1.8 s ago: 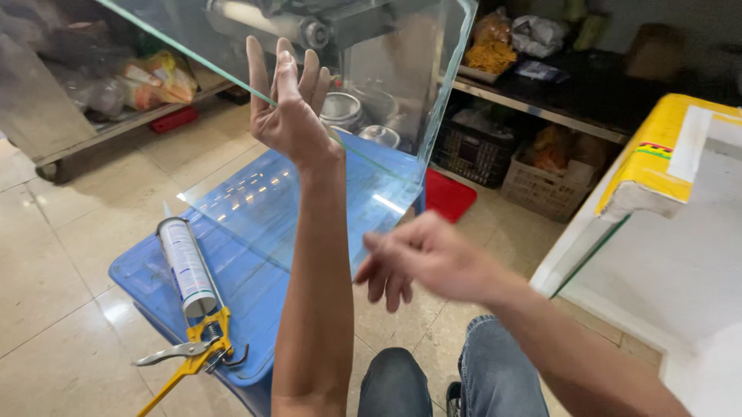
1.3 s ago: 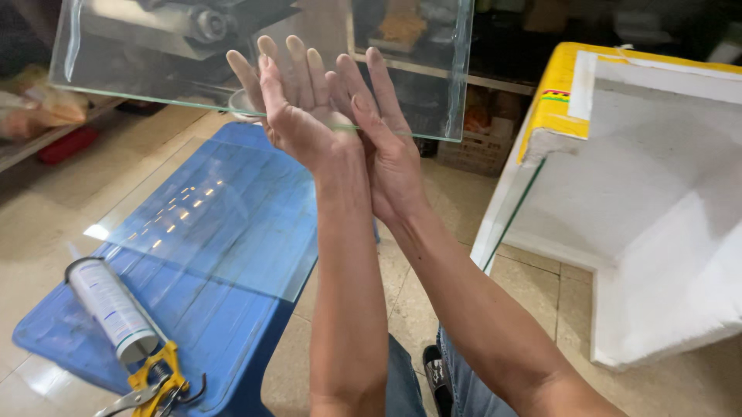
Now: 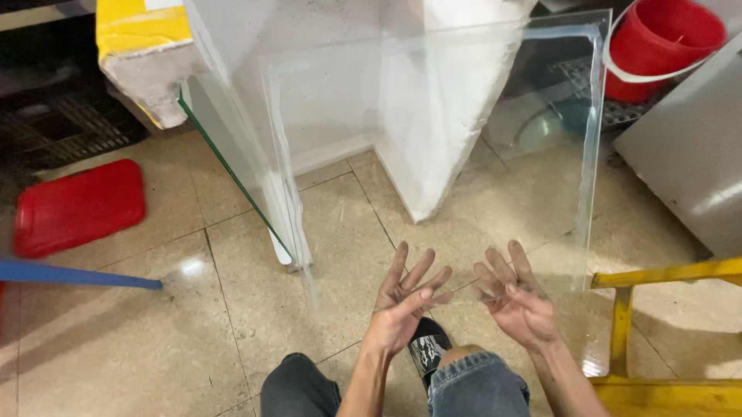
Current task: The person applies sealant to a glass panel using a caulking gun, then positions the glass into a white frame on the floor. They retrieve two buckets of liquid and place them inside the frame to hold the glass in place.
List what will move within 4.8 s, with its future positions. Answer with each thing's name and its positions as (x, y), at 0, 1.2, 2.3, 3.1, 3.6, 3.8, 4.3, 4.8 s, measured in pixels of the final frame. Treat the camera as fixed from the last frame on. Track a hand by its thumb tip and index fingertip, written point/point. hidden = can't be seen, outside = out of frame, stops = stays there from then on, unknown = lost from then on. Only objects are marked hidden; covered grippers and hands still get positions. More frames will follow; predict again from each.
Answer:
clear glass panel with sealant: (441, 168) (383, 218) (352, 181) stops
left hand: (427, 292)/(405, 244) (392, 292)/(375, 261) (354, 218)/(340, 205) (348, 214)/(336, 204) stops
right hand: (512, 288)/(513, 245) (449, 274)/(440, 244) (396, 202)/(389, 189) stops

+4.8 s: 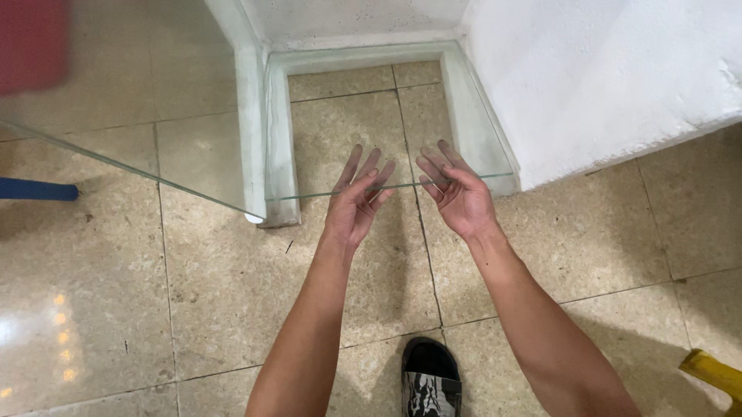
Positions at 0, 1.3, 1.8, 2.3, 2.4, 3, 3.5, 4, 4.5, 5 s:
left hand: (373, 174)/(359, 146) (367, 194)/(363, 172) (370, 201)/(364, 181) (368, 204)/(363, 184) (368, 205)/(363, 185) (367, 201)/(365, 185) (367, 200)/(365, 184) (367, 201)/(365, 184) (369, 203)/(370, 190) (368, 204)/(370, 194)
right hand: (448, 168)/(442, 142) (443, 182)/(436, 173) (440, 190)/(437, 182) (436, 192)/(432, 186) stops

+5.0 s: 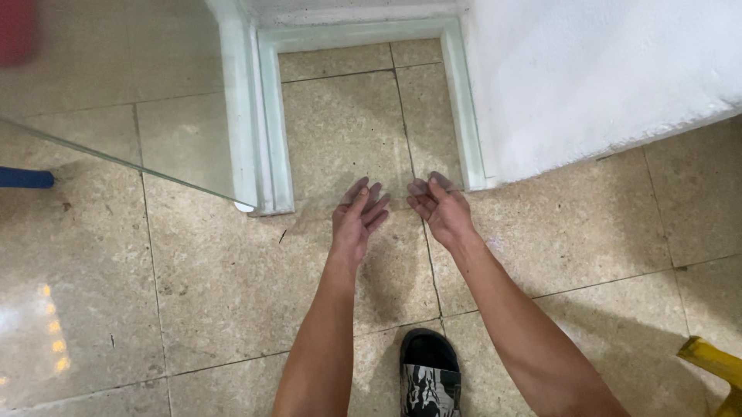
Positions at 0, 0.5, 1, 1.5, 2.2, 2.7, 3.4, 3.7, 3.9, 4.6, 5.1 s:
left hand: (364, 190)/(366, 180) (370, 193)/(381, 211) (339, 123)/(319, 96) (358, 104)/(333, 43) (357, 106)/(333, 42) (355, 105)/(332, 45) (365, 112)/(352, 46) (368, 114)/(350, 45) (368, 112)/(352, 42) (382, 142)/(349, 89) (364, 168)/(330, 114)
right hand: (433, 182)/(430, 174) (411, 202)/(405, 215) (372, 93)/(378, 71) (364, 64)/(377, 28) (361, 64)/(373, 28) (360, 62)/(373, 28) (364, 63)/(372, 27) (396, 61)/(413, 28) (407, 82)/(422, 47) (404, 81)/(415, 48) (403, 82)/(415, 48)

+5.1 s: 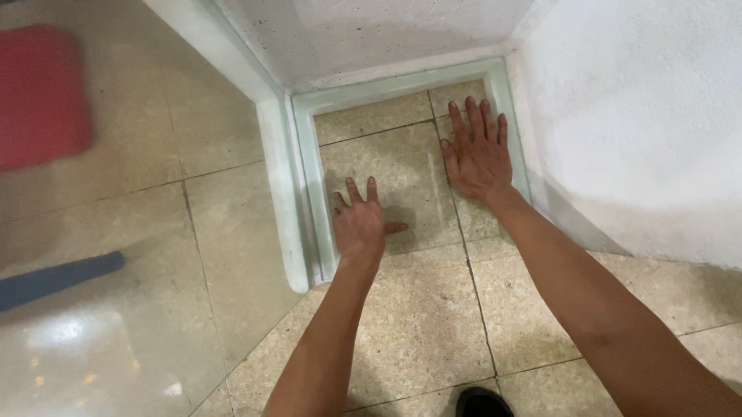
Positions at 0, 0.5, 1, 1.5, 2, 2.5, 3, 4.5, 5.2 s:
left hand: (407, 232)/(368, 176) (405, 233)/(368, 175) (386, 251)/(352, 212) (391, 254)/(348, 212) (392, 249)/(355, 222) (383, 252)/(349, 212) (406, 274)/(385, 229) (377, 354)/(368, 317) unknown
right hand: (444, 144)/(455, 104) (394, 168)/(406, 128) (392, 170)/(397, 131) (443, 186)/(460, 151) (450, 195)/(465, 158) (450, 196)/(460, 159) (452, 198)/(463, 159) (404, 234)/(400, 194) unknown

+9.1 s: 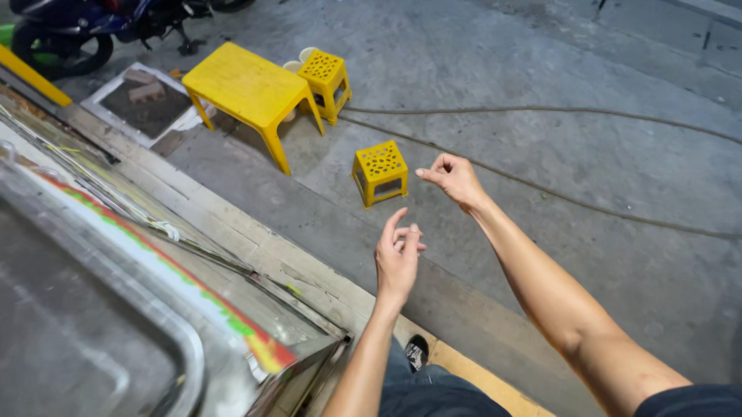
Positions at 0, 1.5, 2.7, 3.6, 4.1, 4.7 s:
cream plastic bucket: (310, 54) (310, 54) (310, 54) (316, 59) (313, 40) outside
left hand: (414, 228)/(405, 211) (407, 54)/(405, 56) (331, 20)/(329, 25) (322, 61)/(319, 71) (321, 42)/(318, 53) outside
right hand: (419, 173)/(436, 179) outside outside/(317, 1) (306, 51)/(308, 55) (301, 32)/(304, 38) outside

